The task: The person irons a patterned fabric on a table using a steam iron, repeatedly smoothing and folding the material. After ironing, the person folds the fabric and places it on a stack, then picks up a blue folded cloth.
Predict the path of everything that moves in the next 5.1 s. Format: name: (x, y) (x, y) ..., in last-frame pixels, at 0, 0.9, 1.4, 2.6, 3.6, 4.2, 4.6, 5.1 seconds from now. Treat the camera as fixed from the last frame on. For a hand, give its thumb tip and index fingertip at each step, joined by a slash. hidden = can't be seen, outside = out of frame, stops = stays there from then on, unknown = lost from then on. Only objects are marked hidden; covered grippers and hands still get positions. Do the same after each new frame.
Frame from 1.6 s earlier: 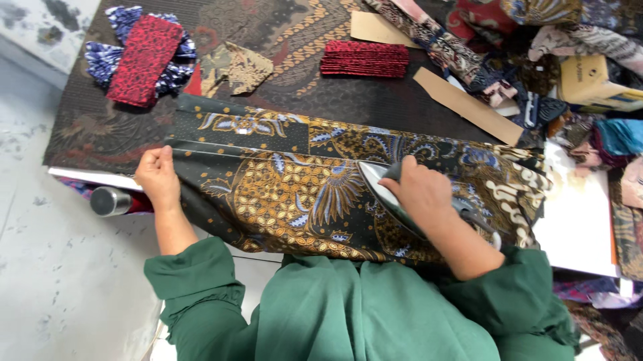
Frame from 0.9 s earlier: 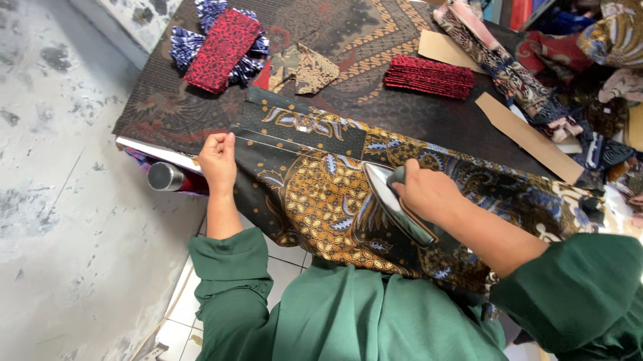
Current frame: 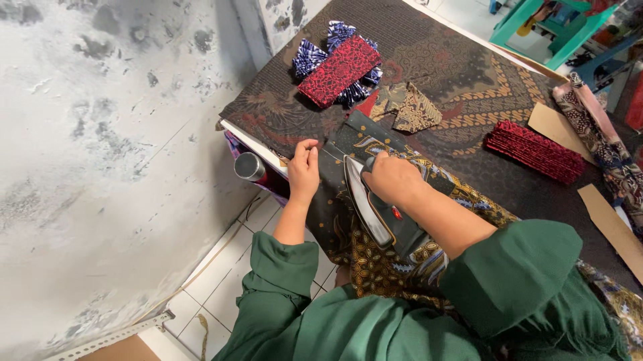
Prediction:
grey steam iron: (380, 204) (397, 216) outside outside stops
long black and gold batik fabric: (412, 221) (422, 227) (441, 260) (459, 288) (460, 287) (458, 296) (458, 277) (479, 279)
left hand: (314, 148)/(315, 144) (310, 149)/(311, 144) (319, 149)/(312, 145) (354, 153)/(340, 145) (317, 179)/(324, 167) (303, 180)/(302, 180) (360, 154)/(356, 148) outside/(584, 353)
right hand: (366, 175)/(386, 166) (384, 183)/(404, 176) outside outside outside outside outside outside

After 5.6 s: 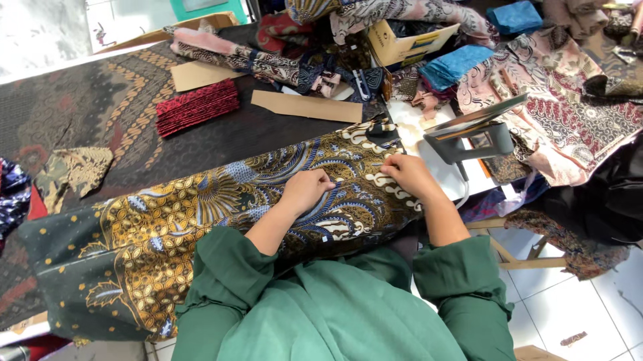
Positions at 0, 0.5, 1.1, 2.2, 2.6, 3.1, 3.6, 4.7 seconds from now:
grey steam iron: (472, 135) (472, 135) (382, 193) (351, 193) (415, 171) (461, 144) (461, 145) (456, 142)
long black and gold batik fabric: (236, 216) (232, 220) (228, 226) (228, 226) (228, 226) (228, 226) (220, 219) (231, 219)
left hand: (334, 187)/(327, 187) (331, 187)/(325, 187) (323, 189)/(318, 190) (234, 218)/(225, 220) (238, 218)/(229, 220) (239, 209)/(227, 218) (377, 175)/(369, 174) (348, 177)/(349, 173)
right hand: (382, 170)/(385, 170) (476, 150)/(516, 153) (360, 200)/(384, 185) (320, 203)/(341, 187) (397, 164)/(411, 150) (489, 162)/(503, 148) (381, 176)/(384, 173) (474, 136)/(493, 132)

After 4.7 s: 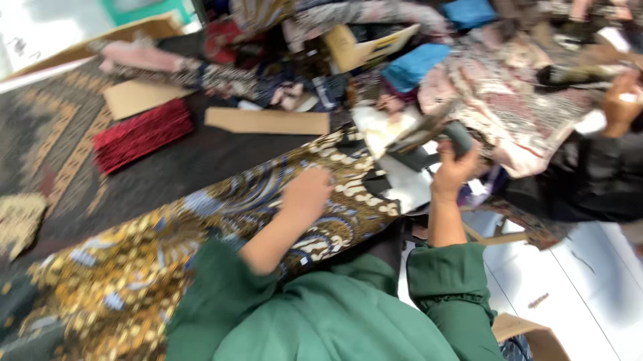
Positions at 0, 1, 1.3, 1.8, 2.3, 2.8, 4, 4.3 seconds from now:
grey steam iron: (430, 142) (350, 210) (287, 224) (248, 240) (215, 257) (162, 270) (60, 307) (27, 325)
left hand: (327, 189)/(326, 184) (242, 235)/(237, 234) (215, 254)/(203, 250) (165, 270)/(157, 268) (124, 286)/(117, 299) (75, 295)/(69, 306) outside outside
right hand: (447, 136)/(465, 130) (321, 213)/(337, 192) (252, 248)/(270, 225) (219, 273)/(232, 243) (185, 290)/(200, 260) (127, 301)/(139, 270) (16, 350)/(27, 315) outside

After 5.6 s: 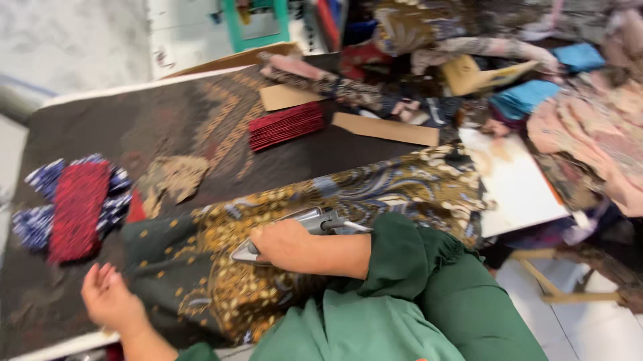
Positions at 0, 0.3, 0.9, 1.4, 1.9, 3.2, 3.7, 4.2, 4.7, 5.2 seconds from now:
grey steam iron: (284, 238) (373, 223) (545, 133) (550, 146) (531, 150) stops
long black and gold batik fabric: (311, 226) (311, 226) (311, 226) (311, 226) (301, 220) (316, 212) (323, 242) (300, 146) (314, 204) (223, 215)
left hand: (114, 274)/(97, 267) (171, 233)/(158, 225) unknown
right hand: (258, 262)/(266, 243) (352, 244)/(366, 222) (579, 135)/(572, 136) (591, 150)/(580, 148) (444, 188)/(445, 180) (415, 148)/(408, 136) (478, 164)/(461, 156) (529, 156)/(519, 150) (479, 188)/(465, 186) (216, 289)/(168, 294)

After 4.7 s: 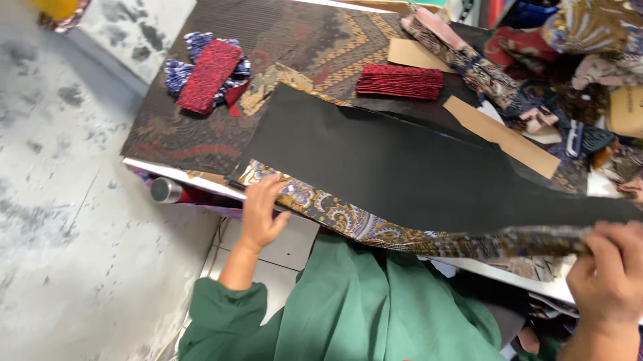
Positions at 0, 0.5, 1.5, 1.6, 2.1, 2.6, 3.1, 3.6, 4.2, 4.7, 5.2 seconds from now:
long black and gold batik fabric: (402, 180) (317, 148) (320, 167) (322, 169) (360, 149) (354, 150) (312, 145) (311, 163) (368, 183) stops
folded gold and blue batik pieces: (593, 28) (593, 28) (593, 28) (593, 28) (593, 28) outside (364, 152) (352, 165) (360, 184) (367, 145) (366, 120)
left hand: (287, 216)/(283, 184) (261, 196)/(263, 177) (309, 243)/(299, 224) (316, 235)/(294, 211) (399, 161)/(390, 125) (392, 159)/(383, 124) (303, 148)/(323, 126) (307, 165)/(302, 155) (296, 171)/(303, 149) (337, 165)/(341, 151) (312, 169)/(305, 155)
right hand: (590, 253)/(576, 242) (294, 197)/(265, 178) (369, 226)/(357, 205) (377, 224)/(367, 205) (530, 126)/(528, 120) outside (440, 164)/(426, 156) (422, 167)/(423, 149) (446, 208)/(435, 188) (435, 191)/(448, 149) (468, 131)/(468, 131)

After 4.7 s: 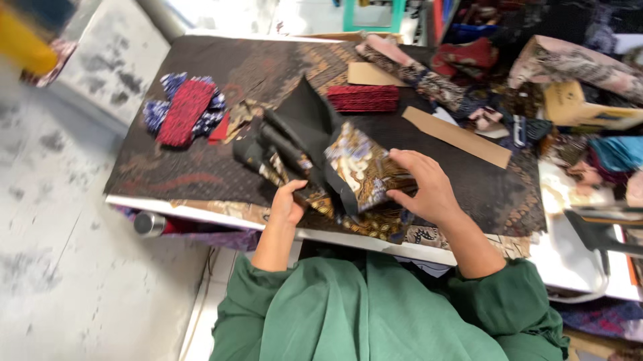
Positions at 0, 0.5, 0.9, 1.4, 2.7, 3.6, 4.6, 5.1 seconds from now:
long black and gold batik fabric: (337, 201) (337, 201) (337, 201) (305, 183) (246, 30) (271, 77) stops
folded gold and blue batik pieces: (327, 160) (328, 135) (312, 140) (324, 184) (258, 5) (277, 53) stops
left hand: (303, 182)/(307, 170) (279, 189)/(273, 176) (274, 163)/(277, 154) (274, 168)/(267, 161) (230, 7)/(221, 7) (360, 197)/(361, 177) (522, 286)/(548, 271) (599, 250)/(621, 242)
right hand: (390, 195)/(394, 156) (413, 139)/(413, 138) (398, 175)/(383, 169) (378, 202)/(382, 178) (411, 182)/(415, 169) (459, 162)/(478, 146) outside outside

